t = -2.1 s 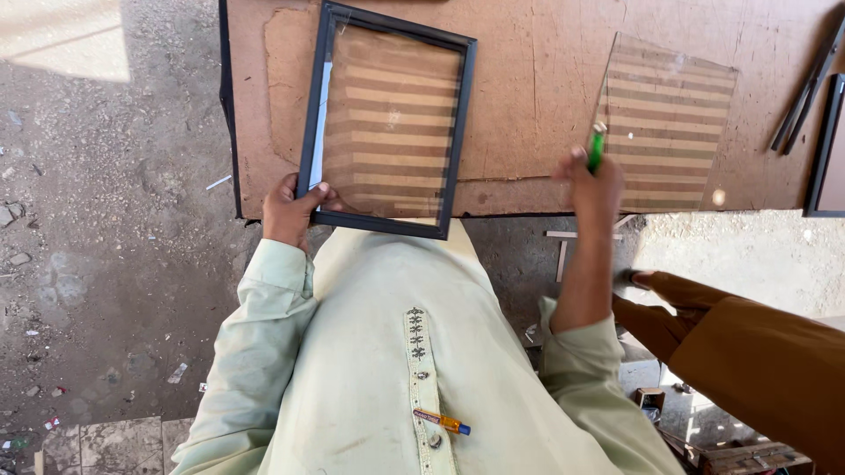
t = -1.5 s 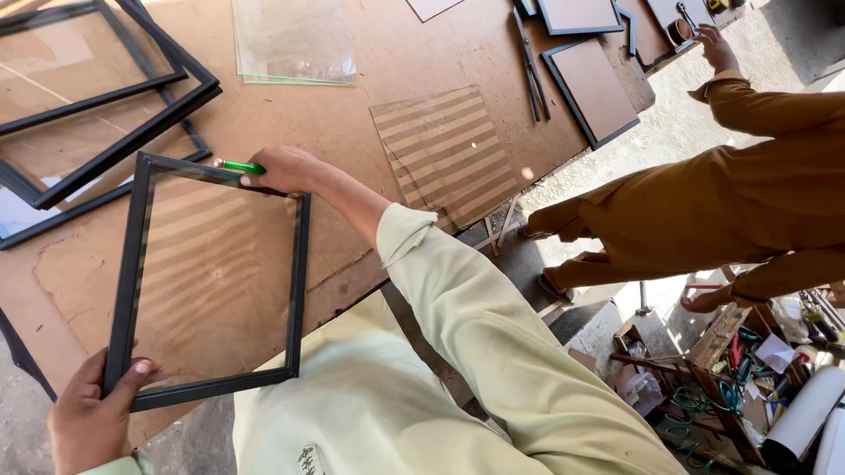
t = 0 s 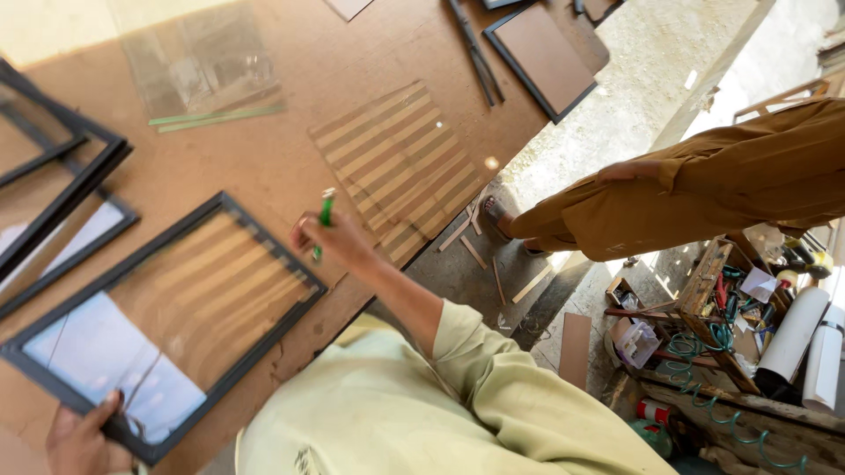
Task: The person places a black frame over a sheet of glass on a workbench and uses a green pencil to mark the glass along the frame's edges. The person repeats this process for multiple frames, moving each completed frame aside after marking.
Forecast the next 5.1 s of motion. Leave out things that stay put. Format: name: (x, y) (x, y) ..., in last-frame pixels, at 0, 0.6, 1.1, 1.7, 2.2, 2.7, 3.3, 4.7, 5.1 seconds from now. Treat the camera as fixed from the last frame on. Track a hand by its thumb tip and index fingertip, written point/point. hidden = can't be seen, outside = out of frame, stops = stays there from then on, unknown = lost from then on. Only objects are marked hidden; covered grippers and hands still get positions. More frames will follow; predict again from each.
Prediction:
green glass cutter: (322, 224) (285, 205) (268, 205) (261, 199) (249, 188) (252, 188) (252, 188) (249, 184) (242, 186)
clear glass sheet: (169, 321) (175, 312) (172, 316) (160, 320) (152, 322) (154, 326) stops
left hand: (116, 394)/(100, 373) (106, 380)/(98, 379) (92, 378)/(91, 380) (91, 380)/(90, 384) (70, 386)/(79, 382) (78, 389)/(76, 386) (77, 392)/(78, 394) stops
right hand: (299, 220)/(291, 235) (255, 210)/(246, 202) (240, 208)/(231, 205) (233, 200)/(221, 193) (223, 189)/(206, 184) (226, 190)/(211, 184) (222, 192)/(212, 182) (212, 186)/(208, 178) (205, 188)/(207, 195)

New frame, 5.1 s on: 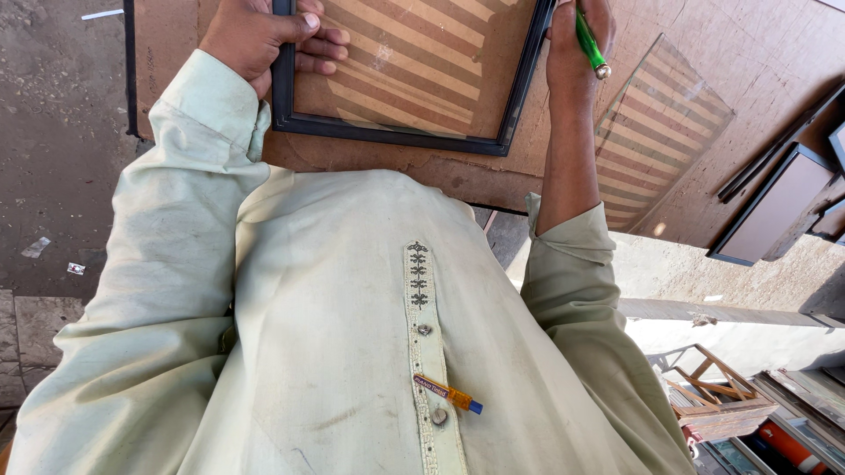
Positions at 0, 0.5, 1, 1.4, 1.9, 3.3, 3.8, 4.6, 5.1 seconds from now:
black picture frame: (409, 53) (406, 53) (412, 43) (411, 45) (409, 54) hidden hidden (410, 17) (409, 18)
green glass cutter: (586, 37) (586, 41) (595, 37) (597, 40) (589, 48) (569, 79) (544, 128) (568, 173) (562, 91)
clear glass sheet: (413, 53) (410, 53) (415, 43) (415, 45) (413, 54) hidden hidden (414, 17) (415, 21)
left hand: (316, 14)/(315, 18) (312, 5)/(324, 7) outside outside (310, 5)/(325, 10) unknown
right hand: outside/(557, 0) (568, 3)/(558, 6) outside outside (571, 4)/(559, 8) (554, 46)/(546, 41) (533, 96)/(528, 68) (560, 137)/(558, 111) (531, 81)/(529, 99)

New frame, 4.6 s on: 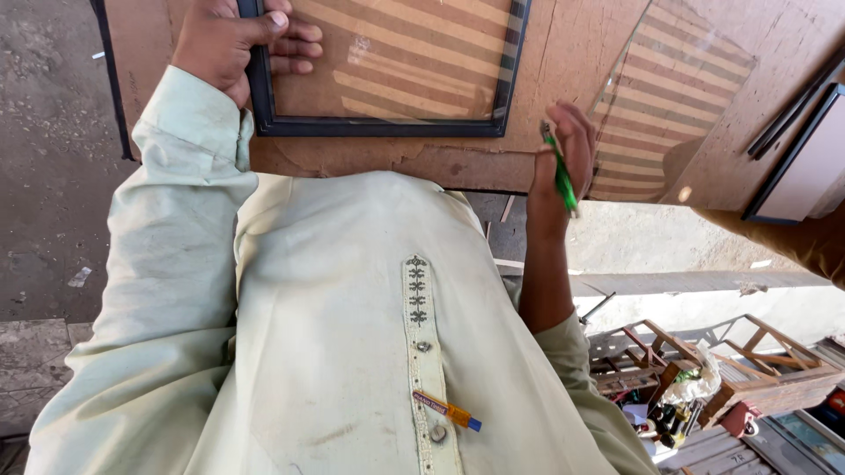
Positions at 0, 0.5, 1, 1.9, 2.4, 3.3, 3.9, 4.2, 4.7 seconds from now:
green glass cutter: (561, 175) (548, 91) (571, 90) outside outside outside (690, 75) (691, 67) (571, 100)
clear glass sheet: (389, 42) (393, 43) (389, 43) (380, 29) (381, 26) (381, 26) (381, 26) (381, 26) hidden
clear glass sheet: hidden hidden hidden hidden outside outside (431, 49) (460, 77) (420, 36)
thin glass strip: hidden (528, 54) (554, 57) (557, 31) stops
left hand: (279, 14)/(282, 15) (282, 22)/(290, 6) (283, 18)/(285, 12) (278, 48)/(229, 5) (294, 29)/outside outside outside/(309, 14) (314, 84)/(335, 60) (255, 10)/(253, 41)
right hand: (549, 141)/(544, 114) (515, 85)/(517, 102) (542, 79)/(556, 83) outside outside outside (656, 79)/(633, 82) (680, 61)/(624, 57) (534, 98)/(533, 104)

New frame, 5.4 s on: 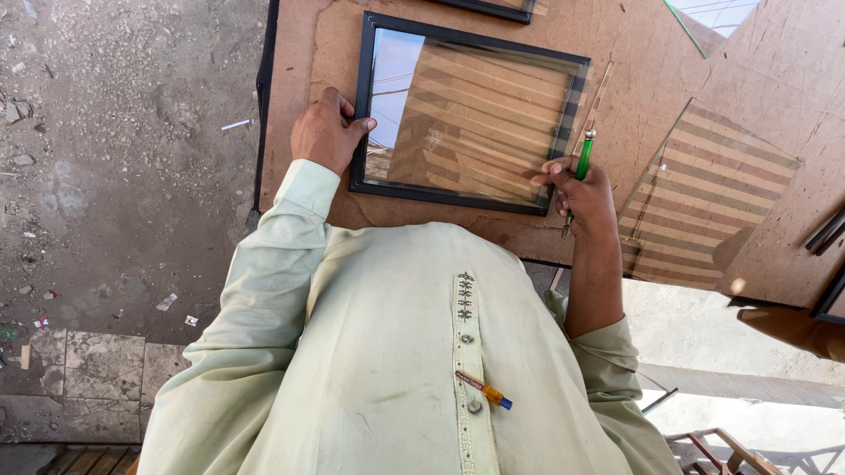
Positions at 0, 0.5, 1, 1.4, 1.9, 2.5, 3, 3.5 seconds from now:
green glass cutter: (581, 169) (562, 160) (620, 180) (648, 167) (585, 134) (589, 114) (581, 109) (580, 105)
clear glass sheet: (475, 116) (453, 132) (444, 127) stops
left hand: (374, 125)/(347, 117) (359, 125)/(337, 116) (428, 178)/(435, 138) (438, 212)/(442, 154) (440, 215)/(441, 150) (436, 210)/(437, 143) (427, 205)/(429, 139) (424, 204)/(425, 138)
right hand: (552, 164)/(550, 168) (551, 160)/(554, 172) (634, 157)/(595, 154) (643, 150)/(642, 130) (569, 119)/(568, 102) (575, 99)/(572, 75) (569, 93)/(562, 70) (567, 91)/(555, 67)

